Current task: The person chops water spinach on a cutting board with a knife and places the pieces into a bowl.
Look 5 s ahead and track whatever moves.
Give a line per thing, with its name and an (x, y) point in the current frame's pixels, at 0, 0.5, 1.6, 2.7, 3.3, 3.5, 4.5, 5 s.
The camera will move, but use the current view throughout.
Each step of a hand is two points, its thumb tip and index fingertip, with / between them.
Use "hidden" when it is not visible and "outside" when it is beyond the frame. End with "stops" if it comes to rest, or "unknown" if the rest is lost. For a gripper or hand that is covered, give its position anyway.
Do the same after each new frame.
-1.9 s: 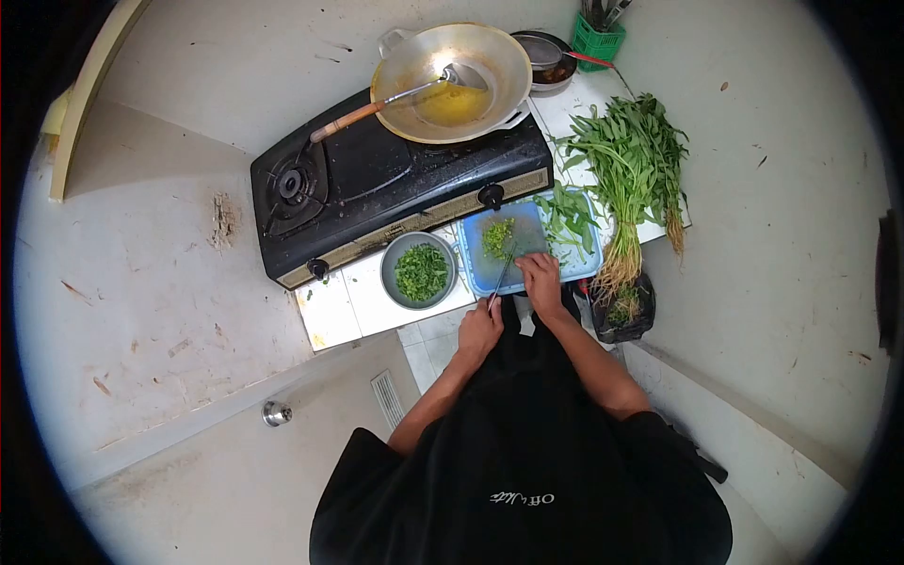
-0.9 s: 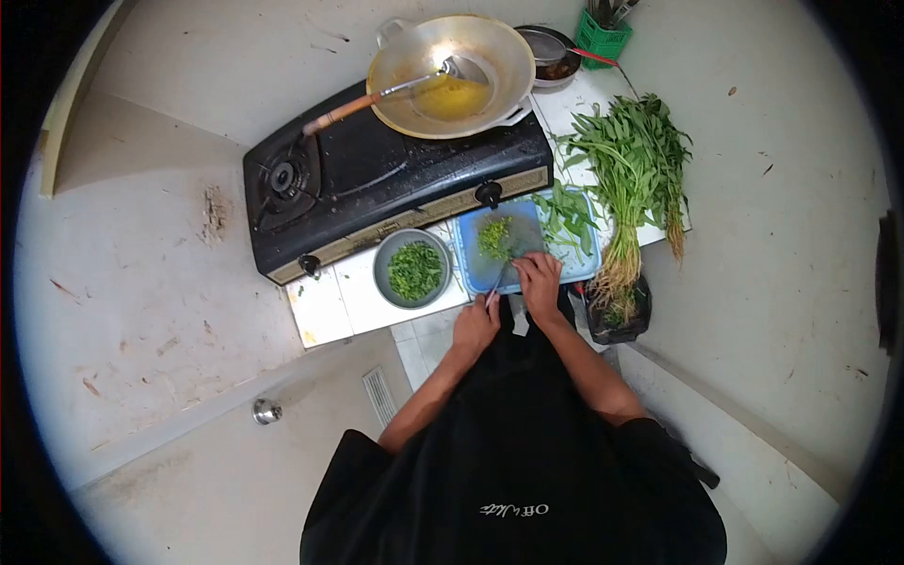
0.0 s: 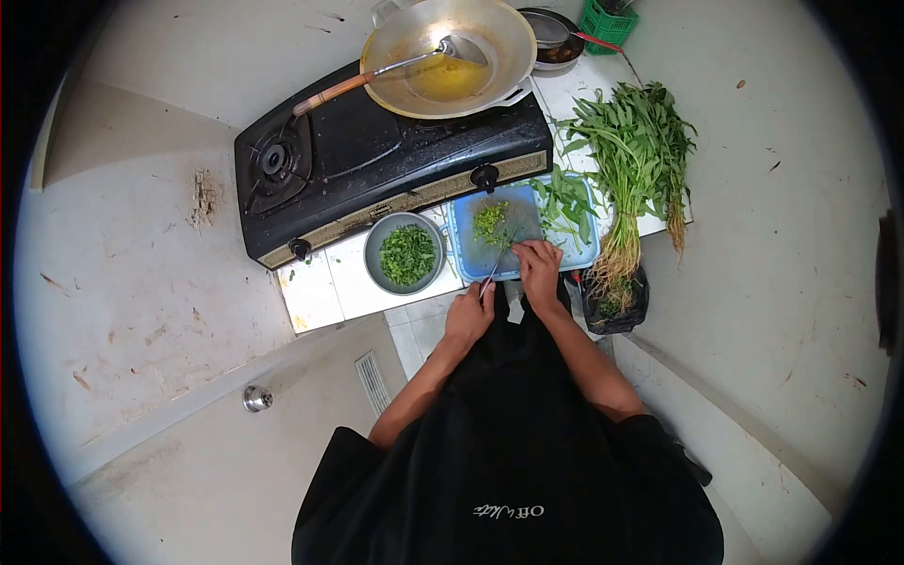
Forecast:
small kitchen knife: (493, 267) (505, 250) (497, 268) (496, 266) (496, 265) (498, 264) (503, 263) (508, 265)
left hand: (490, 284)/(480, 286) (500, 269)/(487, 272) (494, 284)/(483, 290) (491, 282)/(481, 285) (494, 279)/(482, 282) (494, 281)/(482, 285) (502, 281)/(492, 286) (512, 282)/(504, 295)

